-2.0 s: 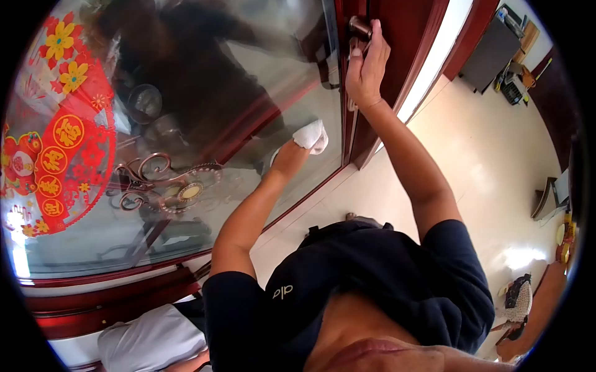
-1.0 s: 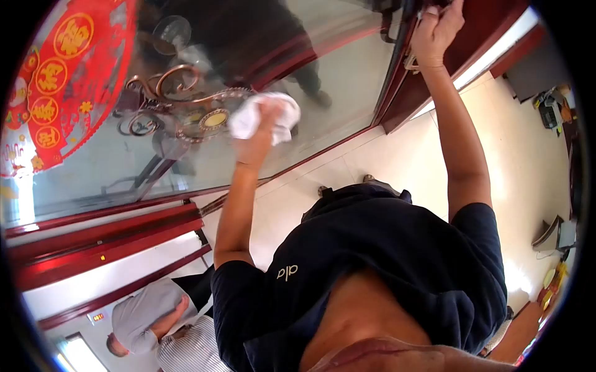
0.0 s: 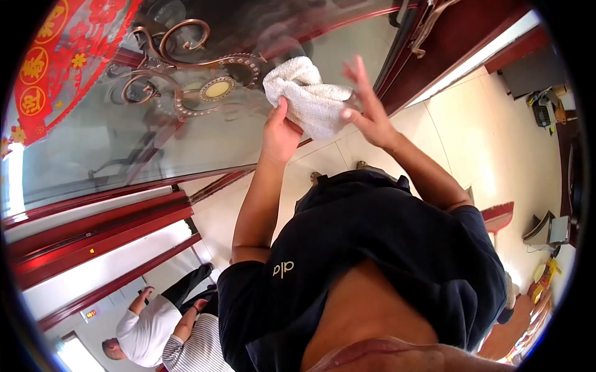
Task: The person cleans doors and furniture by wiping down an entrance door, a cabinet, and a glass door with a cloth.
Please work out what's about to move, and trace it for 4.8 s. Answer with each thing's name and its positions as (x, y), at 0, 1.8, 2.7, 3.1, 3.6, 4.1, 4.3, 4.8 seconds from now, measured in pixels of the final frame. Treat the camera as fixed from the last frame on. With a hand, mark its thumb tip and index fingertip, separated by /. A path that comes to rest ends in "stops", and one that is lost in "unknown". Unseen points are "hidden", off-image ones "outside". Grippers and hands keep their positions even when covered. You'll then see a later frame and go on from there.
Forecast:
white cleaning cloth: (305, 96) hidden (435, 62) outside (455, 14) (414, 40) (426, 32) (414, 50)

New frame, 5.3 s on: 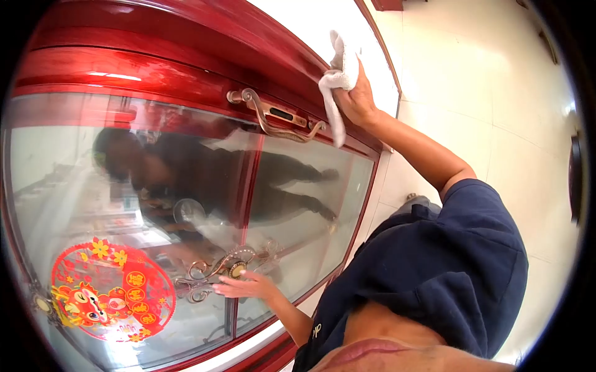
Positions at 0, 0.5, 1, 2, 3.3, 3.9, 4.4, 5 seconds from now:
white cleaning cloth: (341, 76) (145, 15) (358, 114) (375, 135) (339, 287) (329, 304) (309, 336) (311, 312)
left hand: (240, 270)/(218, 276) (284, 218)/(276, 207) (307, 197)/(305, 182) (317, 202)/(315, 187) (347, 288)/(343, 275) (342, 317)/(333, 307) (299, 340)/(296, 332) (305, 317)/(298, 306)
right hand: (331, 82)/(335, 52) (159, 15)/outside (350, 119)/(359, 107) (371, 119)/(370, 124) (339, 297)/(334, 284) (313, 299)/(319, 295) (318, 315)/(322, 302) (299, 312)/(296, 301)

